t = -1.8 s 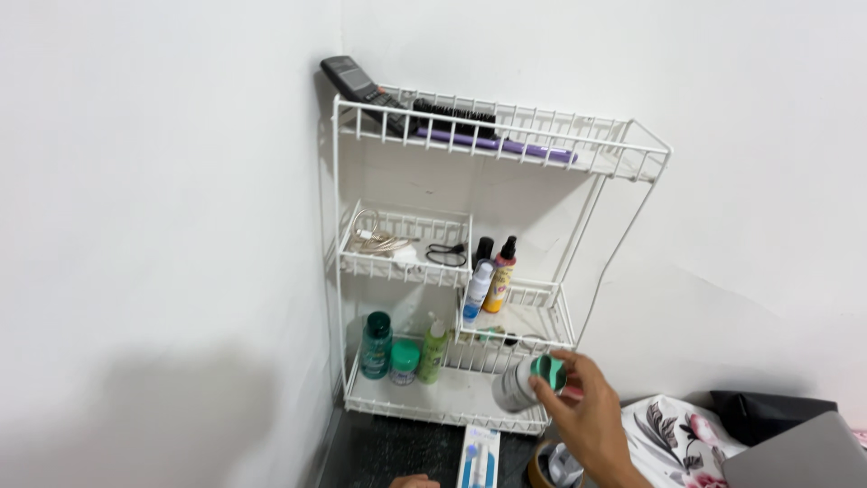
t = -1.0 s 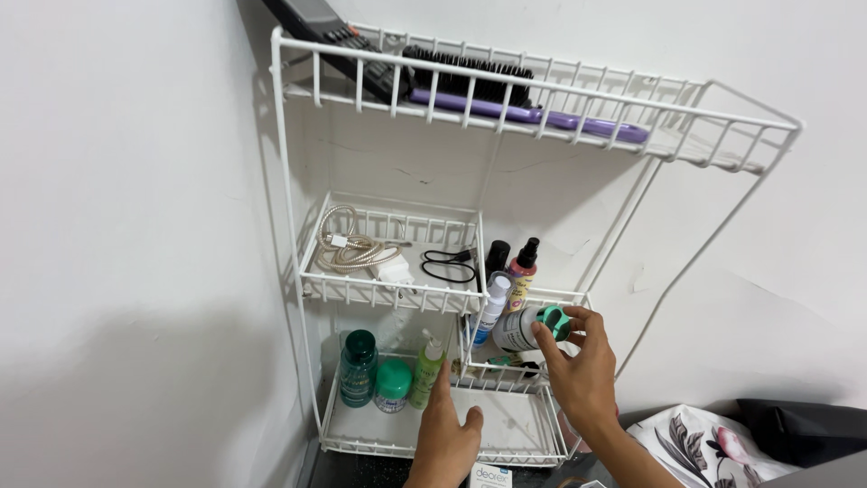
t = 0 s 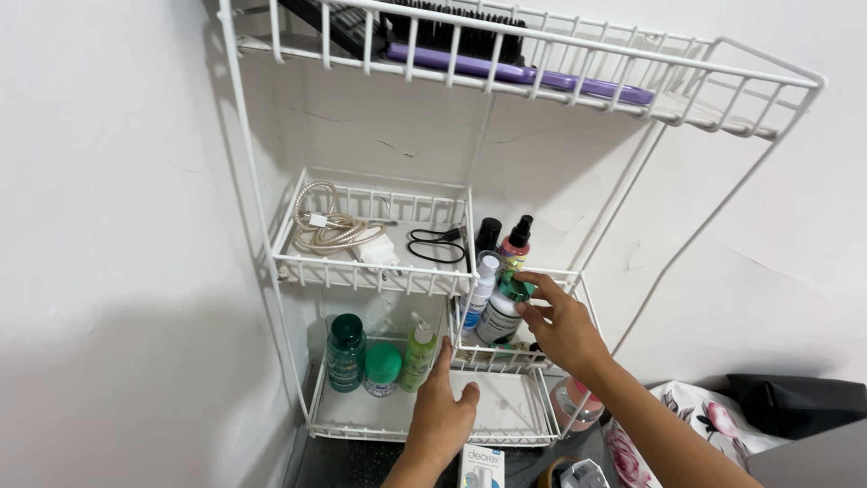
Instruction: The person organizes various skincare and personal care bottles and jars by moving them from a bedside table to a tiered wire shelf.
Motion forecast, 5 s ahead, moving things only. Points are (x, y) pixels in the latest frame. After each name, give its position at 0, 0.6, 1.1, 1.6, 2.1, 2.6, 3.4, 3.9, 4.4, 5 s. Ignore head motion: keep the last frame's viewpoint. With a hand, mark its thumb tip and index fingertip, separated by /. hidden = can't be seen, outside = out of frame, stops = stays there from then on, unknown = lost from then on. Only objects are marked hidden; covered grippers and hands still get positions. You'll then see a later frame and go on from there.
white supplement bottle with green cap: (503, 310) (508, 282) stops
small clear bottle: hidden hidden hidden outside outside (405, 475) (390, 371) (383, 365) (374, 357) (377, 354)
left hand: (474, 387)/(443, 339) (474, 420)/(456, 373) outside outside outside outside (365, 467)/(367, 451) (361, 453)/(363, 439) (366, 456)/(368, 442) outside/(391, 470)
right hand: (518, 308)/(518, 276) (550, 359)/(536, 313) outside/(562, 473) outside outside/(396, 483) (406, 487)/(404, 450) (383, 382)/(393, 363) (379, 375)/(384, 357) (388, 380)/(379, 352) (444, 451)/(436, 424)

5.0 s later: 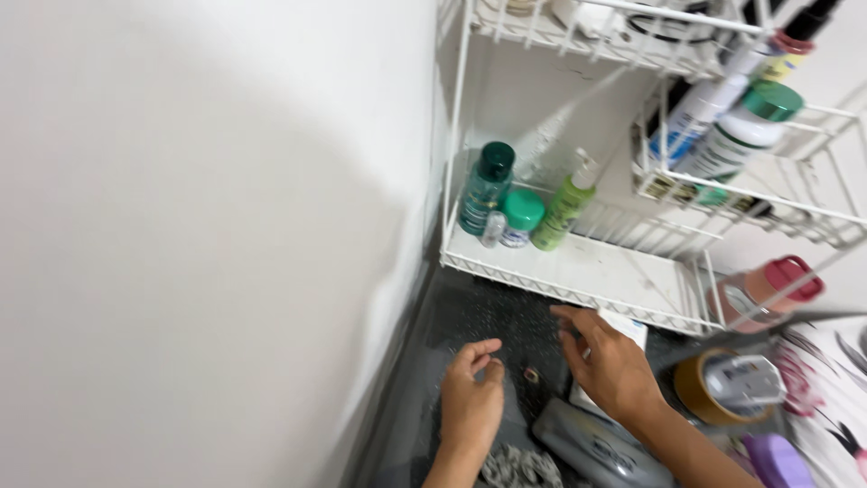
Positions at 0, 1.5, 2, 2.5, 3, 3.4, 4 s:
gray glasses case: (599, 449) (570, 367) (537, 265) (510, 251) (493, 252) (493, 248) (522, 251)
left hand: (497, 363)/(498, 346) (489, 404)/(490, 388) (485, 359)/(483, 343) (496, 381)/(471, 349) (517, 381)/(473, 352) (504, 378)/(460, 352) (493, 377)/(456, 344)
right hand: (563, 343)/(557, 314) (562, 413)/(583, 348) (545, 312)/(562, 250) (525, 289)/(537, 243) (514, 281)/(515, 248) (517, 276)/(512, 247) (560, 289)/(570, 261)

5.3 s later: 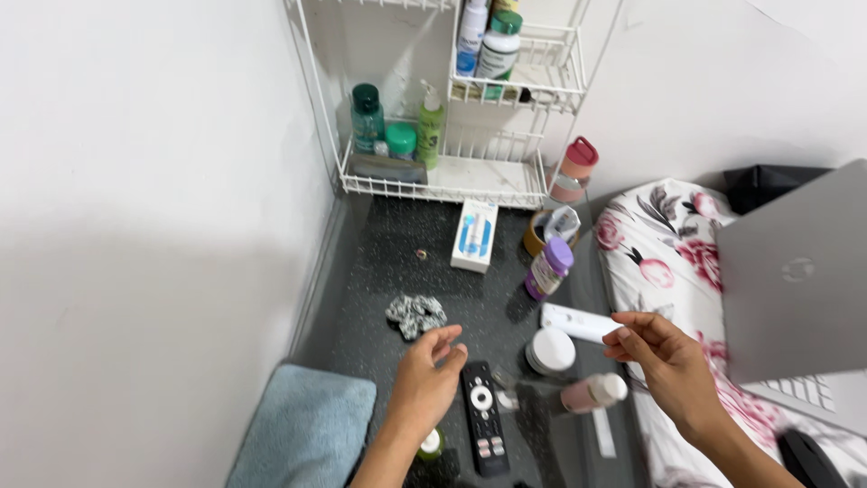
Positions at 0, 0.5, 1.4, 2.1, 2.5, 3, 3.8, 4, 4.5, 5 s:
small pink bottle with white cap: (592, 393) (592, 393) (608, 388) (574, 293) (535, 229) (481, 175) (454, 171) (456, 171) (445, 157) (455, 143)
left hand: (463, 346)/(458, 329) (469, 415)/(465, 394) (462, 442)/(460, 419) (470, 389)/(466, 373) (456, 344)/(452, 335) (440, 312)/(437, 304) (430, 270)/(431, 262) (423, 250)/(424, 245) (421, 229)/(423, 226) (419, 236)/(421, 232)
right hand: (626, 332)/(613, 321) (604, 437)/(597, 403) (632, 390)/(629, 364) (599, 298)/(599, 276) (563, 240)/(561, 224) (501, 187)/(505, 184) (474, 175)/(476, 163) (478, 172)/(482, 161) (474, 165)/(473, 152) (484, 176)/(477, 146)

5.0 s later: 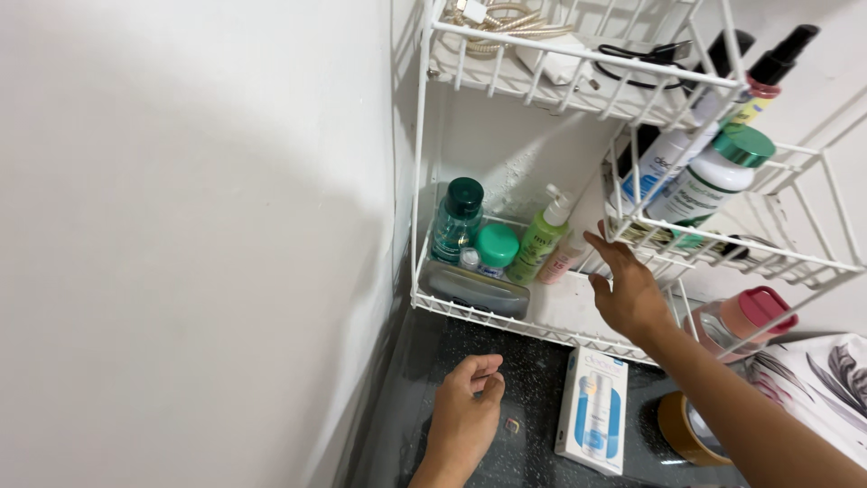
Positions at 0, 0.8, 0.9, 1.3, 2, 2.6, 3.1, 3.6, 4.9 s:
dark green spray can with orange cap: outside outside outside outside outside outside outside outside (774, 190)
left hand: (499, 377)/(498, 362) outside outside outside outside outside outside (492, 470)/(487, 442) (527, 359)/(527, 345)
right hand: (594, 278)/(589, 232) outside/(671, 468) outside outside outside outside outside outside (764, 162)/(808, 142)

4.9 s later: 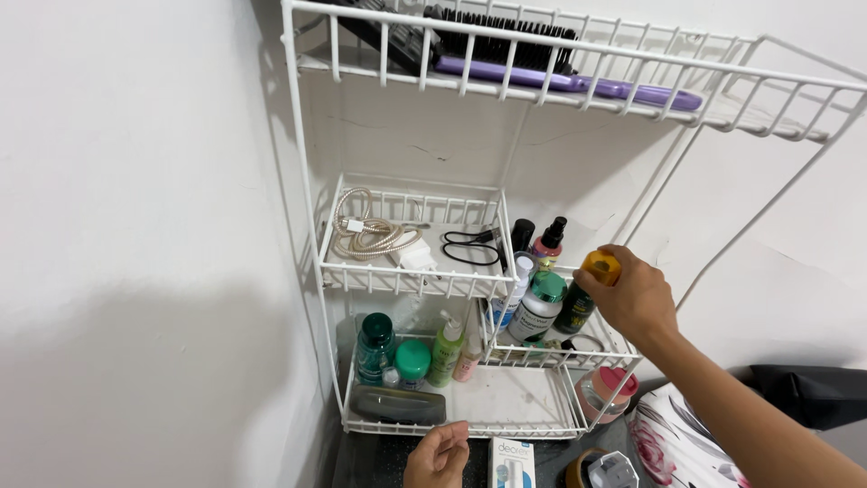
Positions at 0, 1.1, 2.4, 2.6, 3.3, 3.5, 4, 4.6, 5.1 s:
left hand: (462, 443)/(463, 429) (509, 449)/(511, 434) outside outside outside outside outside outside outside
right hand: (575, 275)/(603, 254) (645, 344)/(650, 319) outside outside outside outside outside outside outside

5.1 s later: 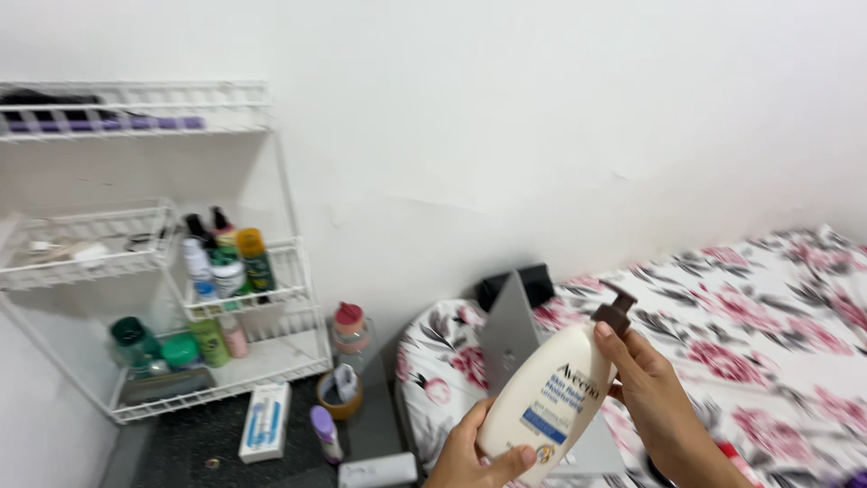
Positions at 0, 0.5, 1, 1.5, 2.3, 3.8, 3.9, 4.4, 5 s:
Aveeno lotion pump bottle: (550, 400) (392, 343) (347, 247) (332, 215) (269, 217) stops
left hand: (531, 448)/(517, 400) (389, 389)/(382, 365) (292, 340)/(285, 313) (291, 351)/(288, 307) (302, 352)/(295, 303) (300, 341)/(297, 300) (299, 341)/(297, 299) (292, 340)/(284, 292) (332, 421)/(335, 389)
right hand: (600, 331)/(583, 340) (439, 270)/(446, 294) (411, 217)/(427, 235) (407, 193)/(409, 209) (332, 191)/(343, 200) (329, 232)/(340, 235) (340, 232)/(348, 237) (365, 294)/(366, 292) (408, 403)/(405, 397)

